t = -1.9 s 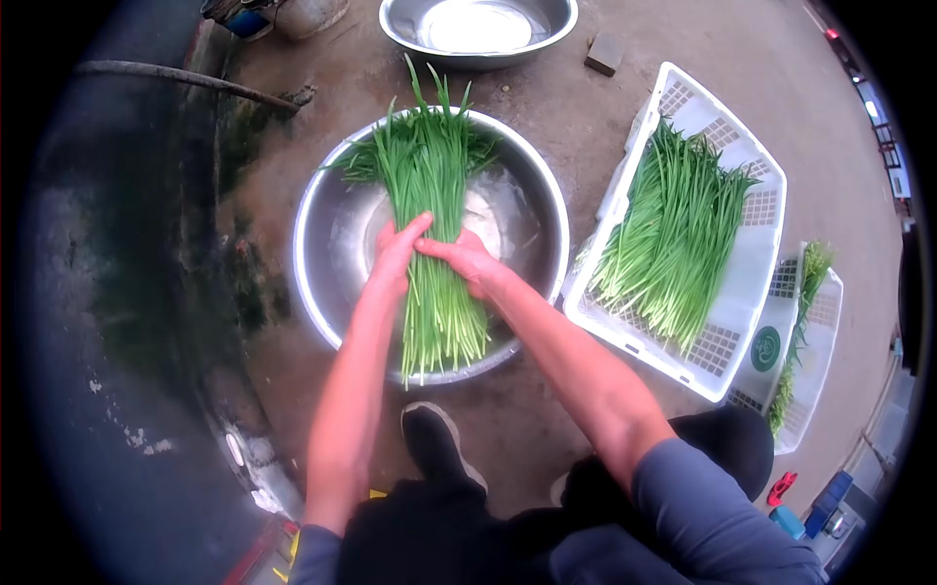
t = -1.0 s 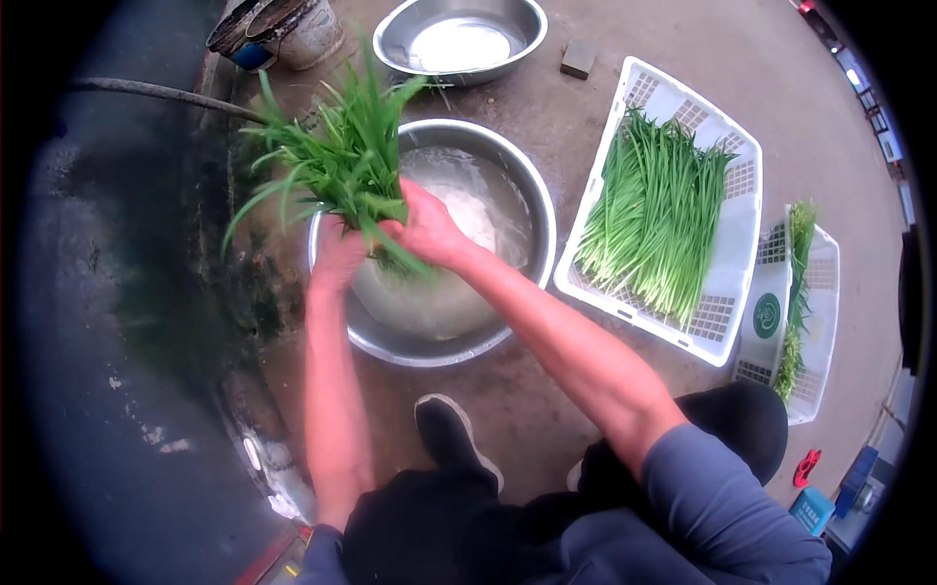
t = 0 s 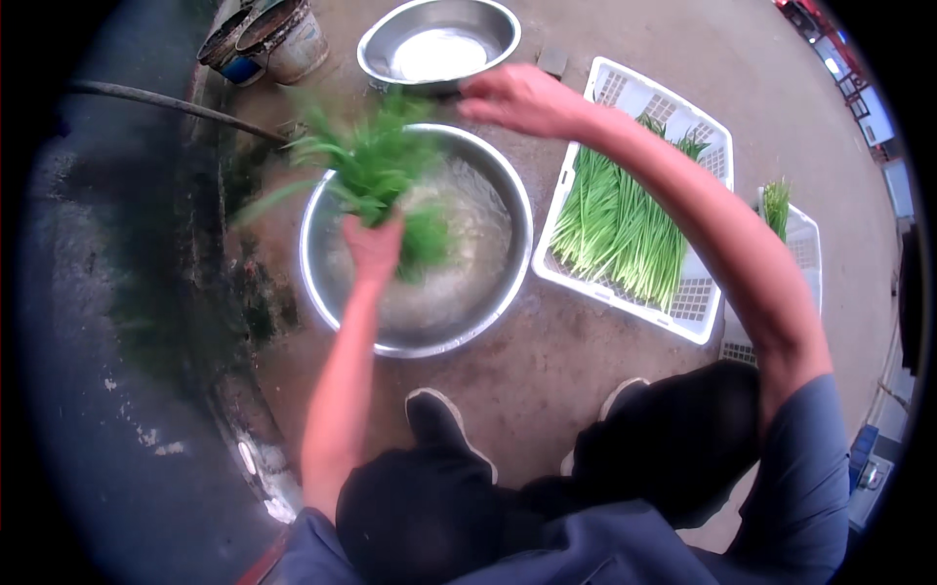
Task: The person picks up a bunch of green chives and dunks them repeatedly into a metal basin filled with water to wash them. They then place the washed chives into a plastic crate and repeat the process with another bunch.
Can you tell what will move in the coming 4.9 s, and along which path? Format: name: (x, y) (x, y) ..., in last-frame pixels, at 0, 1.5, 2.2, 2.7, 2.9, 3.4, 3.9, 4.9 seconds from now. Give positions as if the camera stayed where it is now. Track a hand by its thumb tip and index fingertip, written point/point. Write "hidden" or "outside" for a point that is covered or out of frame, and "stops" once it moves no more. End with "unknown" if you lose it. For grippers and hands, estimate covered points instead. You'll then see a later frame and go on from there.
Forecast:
bunch of green chives: (384, 193) (356, 166) (318, 167) (242, 149) (267, 141) (413, 58) (683, 128) (810, 289)
left hand: (394, 201)/(375, 184) (372, 163)/(343, 151) (340, 150)/(324, 138) (266, 123)/(249, 118) (285, 116)/(266, 108) (472, 62)/(462, 45) (747, 146)/(737, 131) (669, 156)/(653, 157)
right hand: (462, 115)/(472, 104) (613, 269)/(611, 265) (610, 271)/(606, 272) (613, 269)/(610, 269) (611, 270)/(610, 269) (608, 240)/(634, 183) (676, 197)/(669, 129) (841, 287)/(821, 266)

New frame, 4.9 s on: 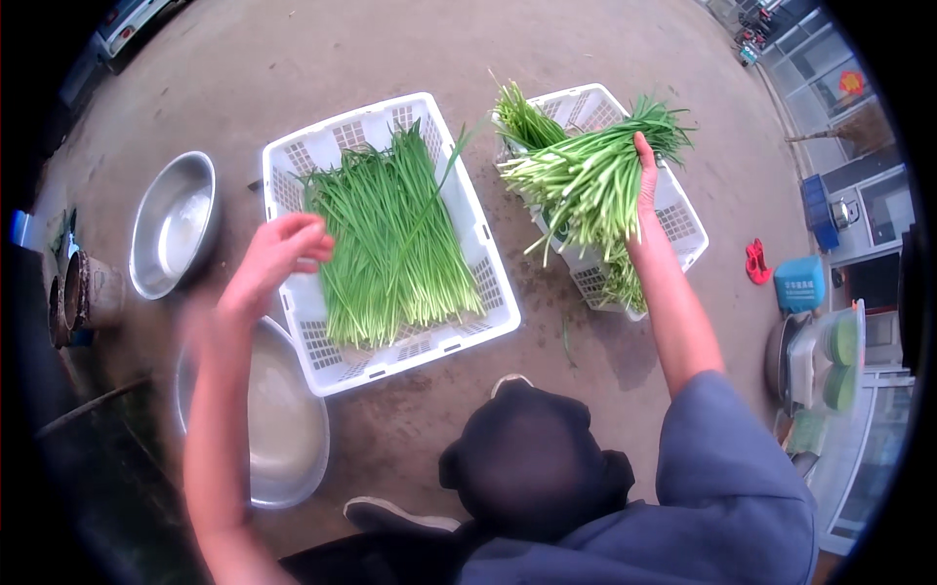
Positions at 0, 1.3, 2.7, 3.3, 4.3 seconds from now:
bunch of green chives: (600, 168) (565, 171) stops
left hand: (319, 222)/(323, 224) (342, 303)/(330, 291) (376, 309)/(344, 282) (396, 303)/(360, 288) (388, 286)/(386, 278)
right hand: (637, 133)/(599, 132) (475, 246)/(473, 221) (421, 290)/(418, 289) (411, 308)/(412, 296) (400, 303)/(392, 286)

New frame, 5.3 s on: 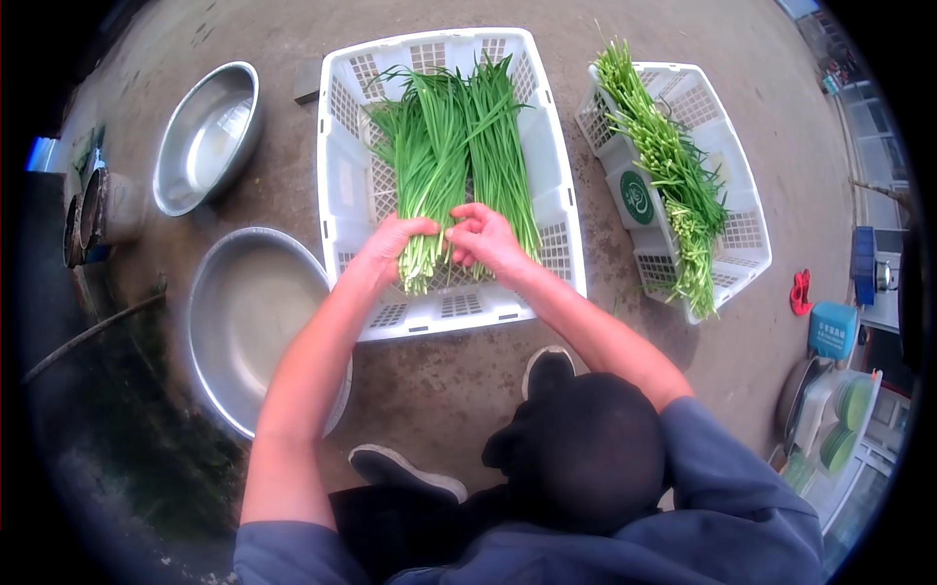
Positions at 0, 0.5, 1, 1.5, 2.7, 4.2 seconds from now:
bunch of green chives: (429, 175) (431, 175) (347, 150) (129, 293) (260, 303) (263, 323)
left hand: (437, 227)/(438, 214) (438, 223)/(437, 207) (347, 229)/(361, 199) (169, 387)/(179, 318) (313, 343)/(304, 338) (294, 365)/(269, 372)
right hand: (449, 230)/(453, 216) (459, 227)/(470, 213) (470, 235)/(479, 222) (490, 240)/(486, 230) (341, 351)/(347, 334) (319, 348)/(329, 338)

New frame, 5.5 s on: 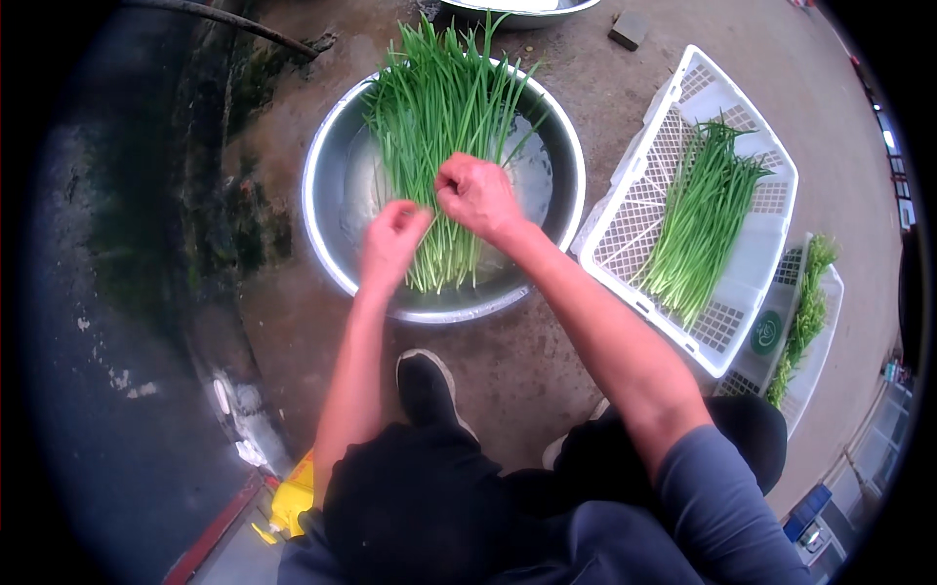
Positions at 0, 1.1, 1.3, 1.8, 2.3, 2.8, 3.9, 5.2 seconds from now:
bunch of green chives: (436, 154) (426, 161) (434, 160) (425, 160) (434, 164) (428, 165) (419, 170) (423, 162)
left hand: (403, 212)/(400, 208) (448, 240)/(433, 223) (457, 247)/(440, 223) (459, 251)/(444, 225) (423, 253)/(413, 238) (427, 202)/(389, 182) (383, 202)/(397, 201) (469, 262)/(466, 245)
right hand: (446, 188)/(445, 188) (447, 216)/(445, 219) (449, 210)/(445, 212) (446, 209)/(443, 210) (464, 195)/(470, 205) (439, 210)/(440, 205) (469, 202)/(473, 189) (455, 209)/(452, 201)

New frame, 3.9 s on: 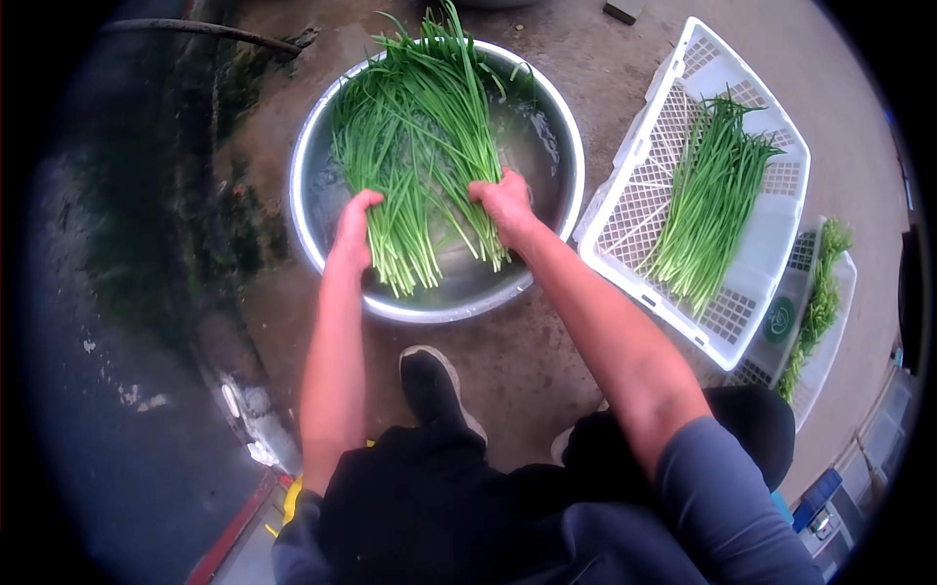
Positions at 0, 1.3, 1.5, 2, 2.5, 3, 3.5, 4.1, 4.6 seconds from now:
left hand: (382, 195)/(397, 193) (473, 254)/(469, 236) (472, 254)/(468, 237) (486, 259)/(472, 231) (482, 269)/(467, 242) (427, 246)/(415, 215) (428, 163)/(414, 167) (349, 163)/(372, 171) (409, 139)/(415, 141)
right hand: (471, 190)/(475, 177) (456, 199)/(453, 190) (458, 196)/(455, 186) (457, 196)/(455, 188) (461, 191)/(462, 185) (448, 185)/(449, 187) (451, 181)/(464, 167) (452, 177)/(466, 167) (409, 167)/(420, 160)

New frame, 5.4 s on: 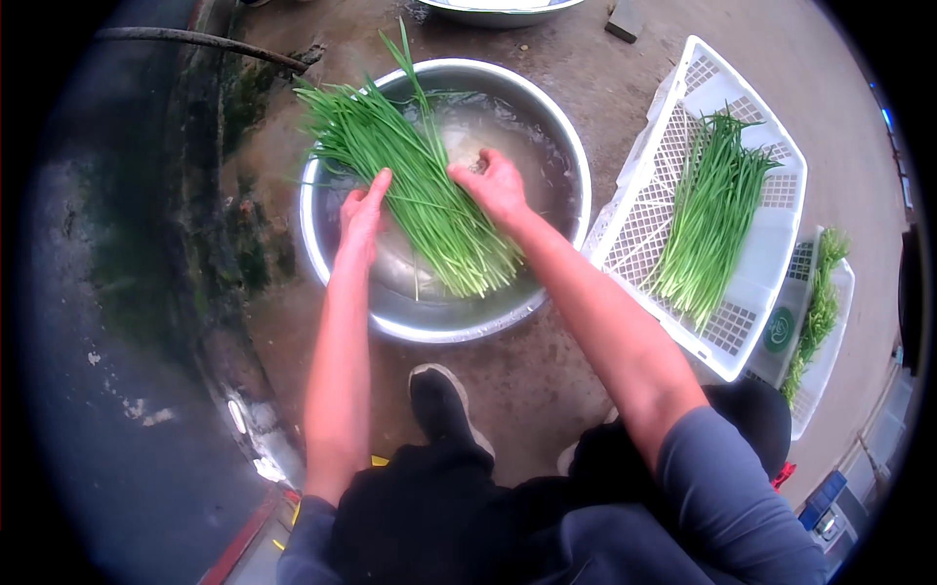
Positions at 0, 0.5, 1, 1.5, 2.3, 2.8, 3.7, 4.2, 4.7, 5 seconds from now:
bunch of green chives: (413, 187) (388, 192) (353, 152) (310, 132) (246, 107) (320, 65) (299, 113) (243, 104) (290, 94) (260, 86)
left hand: (391, 171)/(382, 185) (377, 165)/(391, 165) (396, 159)/(381, 132) (367, 142)/(357, 110) (317, 90)/(287, 53) (358, 72)/(331, 52) (358, 117)/(322, 90) (294, 86)/(260, 64) (331, 95)/(304, 62) (309, 81)/(284, 53)
right hand: (450, 174)/(482, 155) (402, 227)/(396, 193) (398, 224)/(393, 188) (367, 175)/(372, 130) (467, 22)/outside (652, 195)/(632, 155) (675, 305)/(676, 295) (673, 303)/(673, 296) (666, 302)/(665, 297) (666, 302)/(668, 303)

